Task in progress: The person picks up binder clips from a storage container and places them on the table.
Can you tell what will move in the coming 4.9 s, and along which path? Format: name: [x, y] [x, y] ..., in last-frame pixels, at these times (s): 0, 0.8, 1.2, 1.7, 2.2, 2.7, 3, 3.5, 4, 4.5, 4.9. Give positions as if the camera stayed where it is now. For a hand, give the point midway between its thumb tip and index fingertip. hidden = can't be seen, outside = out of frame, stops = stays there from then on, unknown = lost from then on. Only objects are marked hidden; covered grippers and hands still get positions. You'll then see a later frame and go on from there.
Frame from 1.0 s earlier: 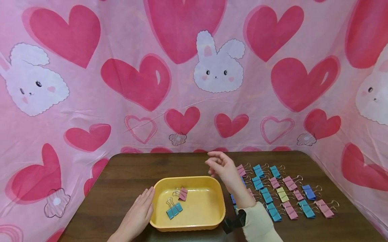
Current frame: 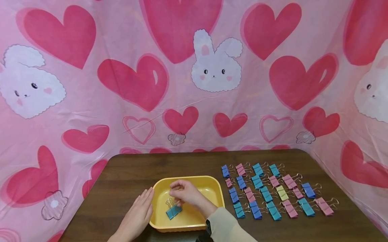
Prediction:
large teal binder clip: [173, 211] [173, 215] [174, 212] [179, 201] [200, 192] [229, 193] [237, 204] [244, 225] [246, 230] stops
right hand: [168, 192] [168, 207] [170, 208] [178, 195] [204, 184] [237, 185] [245, 195] [249, 214] [250, 221] [252, 221] [254, 211]

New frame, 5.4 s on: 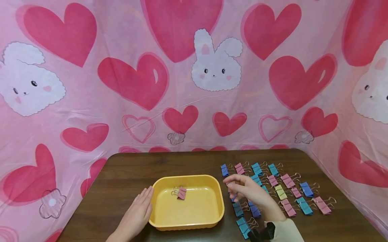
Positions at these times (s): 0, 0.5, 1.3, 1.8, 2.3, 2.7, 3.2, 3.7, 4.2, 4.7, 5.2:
pink binder clip: [181, 194] [181, 194] [181, 194] [182, 196] [185, 197] [191, 186] [203, 184] [226, 182] [249, 195] [264, 216] [264, 226]
right hand: [226, 186] [195, 177] [173, 186] [175, 194] [180, 193] [188, 183] [206, 177] [233, 179] [260, 194] [276, 218] [275, 226]

